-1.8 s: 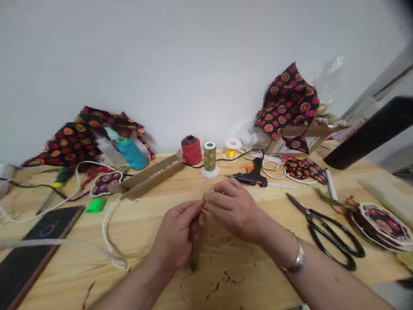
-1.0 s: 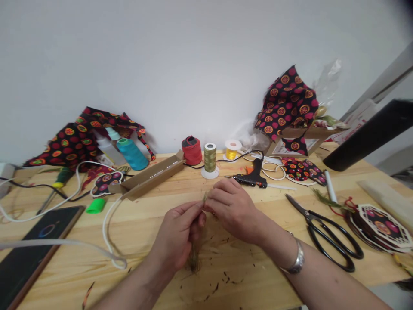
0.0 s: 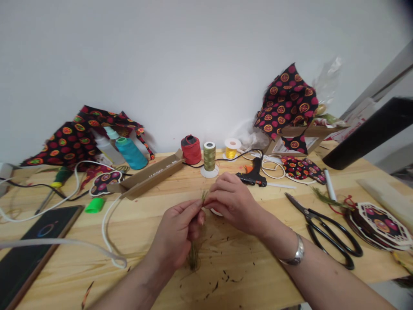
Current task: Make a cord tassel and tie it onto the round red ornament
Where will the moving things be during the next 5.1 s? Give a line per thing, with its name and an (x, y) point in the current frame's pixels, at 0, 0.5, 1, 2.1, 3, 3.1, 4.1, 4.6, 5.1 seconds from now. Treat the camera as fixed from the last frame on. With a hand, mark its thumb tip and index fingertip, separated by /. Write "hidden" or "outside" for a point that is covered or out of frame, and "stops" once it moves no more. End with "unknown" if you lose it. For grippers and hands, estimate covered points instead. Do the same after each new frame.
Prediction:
left hand: (207, 200)/(207, 210) (206, 199)/(203, 214) (206, 199)/(205, 213) (207, 200)/(208, 211) (207, 199)/(211, 205) (207, 198)/(211, 204) (206, 200)/(209, 207) (207, 203)/(207, 221) (207, 201)/(207, 221)
right hand: (206, 203)/(207, 206) (209, 202)/(207, 207) (208, 200)/(209, 206) (207, 200)/(209, 207) (216, 190)/(215, 196) (217, 188)/(215, 195) (221, 179)/(217, 187) (203, 202)/(201, 201) (206, 195)/(217, 203)

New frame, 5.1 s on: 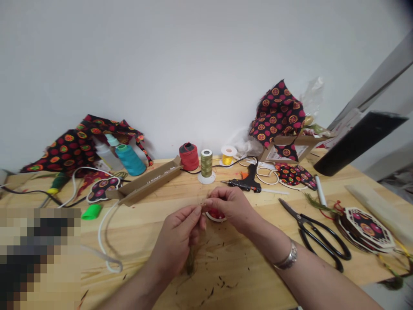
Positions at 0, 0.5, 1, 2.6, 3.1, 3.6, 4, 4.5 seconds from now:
olive green thread bundle: (193, 243) (193, 245) (199, 206) (193, 197) (201, 211) (204, 214) (203, 211) (202, 208)
left hand: (204, 206)/(204, 226) (211, 212)/(213, 220) (203, 208)/(207, 209) (183, 195)/(185, 188) (204, 215)/(208, 192) (196, 224)/(208, 208) (199, 216)/(206, 220) (200, 215)/(210, 211)
right hand: (203, 201)/(214, 209) (204, 202)/(214, 211) (207, 197)/(196, 185) (204, 200)/(209, 210) (206, 210)/(207, 221) (209, 211)/(206, 221) (209, 209)/(205, 218) (205, 204)/(205, 212)

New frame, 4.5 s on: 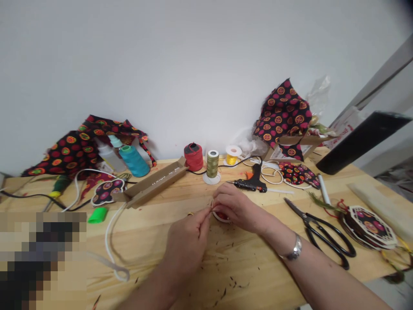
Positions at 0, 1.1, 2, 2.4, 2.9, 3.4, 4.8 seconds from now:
olive green thread bundle: (212, 209) hidden (191, 258) (190, 254) (187, 252) (186, 247) (195, 232)
right hand: (215, 206)/(215, 213) (310, 243)/(300, 231) (187, 253)/(195, 263) (188, 239)/(198, 245) (188, 229)/(200, 237) unknown

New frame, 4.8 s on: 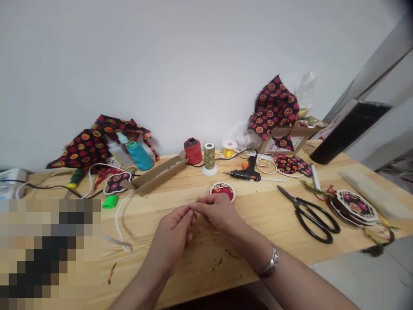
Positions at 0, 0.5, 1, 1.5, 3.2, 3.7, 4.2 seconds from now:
olive green thread bundle: (194, 211) (192, 206) (189, 194) (187, 201) (197, 239) (193, 245) (195, 239)
black scissors: (304, 209) (304, 209) (304, 209) (304, 209) (304, 209) (305, 210) (254, 264)
left hand: (196, 210)/(200, 214) (195, 206)/(197, 213) (191, 186)/(195, 190) (191, 188)/(196, 192) (202, 222)/(205, 224) (198, 224)/(201, 227) (200, 228)/(202, 229)
right hand: (191, 206)/(199, 215) (191, 189)/(197, 195) (194, 151)/(193, 156) (215, 100)/(223, 103) (295, 230)/(287, 218) (320, 219)/(314, 210) (254, 307)/(248, 290)

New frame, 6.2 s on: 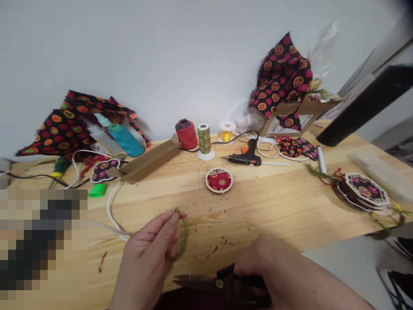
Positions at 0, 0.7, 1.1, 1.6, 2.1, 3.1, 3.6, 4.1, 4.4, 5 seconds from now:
olive green thread bundle: (183, 235) (185, 237) (186, 231) (188, 230) (196, 238) (193, 243) (195, 244) (196, 245) (197, 244) (197, 241)
black scissors: (236, 284) (285, 206) (293, 200) stops
left hand: (179, 215)/(184, 214) (185, 215)/(188, 218) (187, 216)/(191, 218) (190, 217)/(197, 219) (198, 229)/(198, 243) (192, 217)/(201, 213) (193, 218)/(204, 216) (196, 221)/(200, 240) (198, 221)/(192, 256) (192, 221)/(202, 211)
right hand: outside (280, 208)/(294, 217) (296, 205)/(303, 215) (277, 190)/(274, 184) (202, 247)/(186, 216) (195, 229)/(194, 231) (202, 224)/(203, 235) (206, 221)/(205, 232) (208, 221)/(206, 232) (201, 232)/(194, 235)

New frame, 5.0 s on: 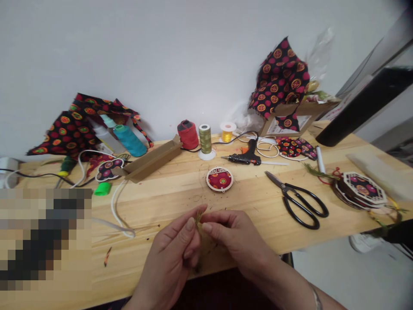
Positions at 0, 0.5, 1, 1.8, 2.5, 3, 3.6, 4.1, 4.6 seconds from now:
olive green thread bundle: (199, 236) (198, 234) (197, 235) (200, 233) (184, 229) (205, 218) (206, 218) (207, 213) (205, 214)
left hand: (194, 217)/(203, 208) (201, 221)/(199, 201) (194, 215)/(204, 205) (206, 226)/(210, 233) (178, 247)/(181, 236) (211, 218)/(212, 231) (211, 218)/(210, 230) (210, 217)/(209, 224) (208, 217)/(208, 231)
right hand: (202, 227)/(196, 230) (198, 228)/(199, 233) (199, 222)/(202, 235) (203, 221)/(209, 238) (215, 245)/(214, 251) (220, 215)/(217, 227) (230, 198)/(223, 204) (208, 217)/(206, 216) (206, 212)/(210, 227)

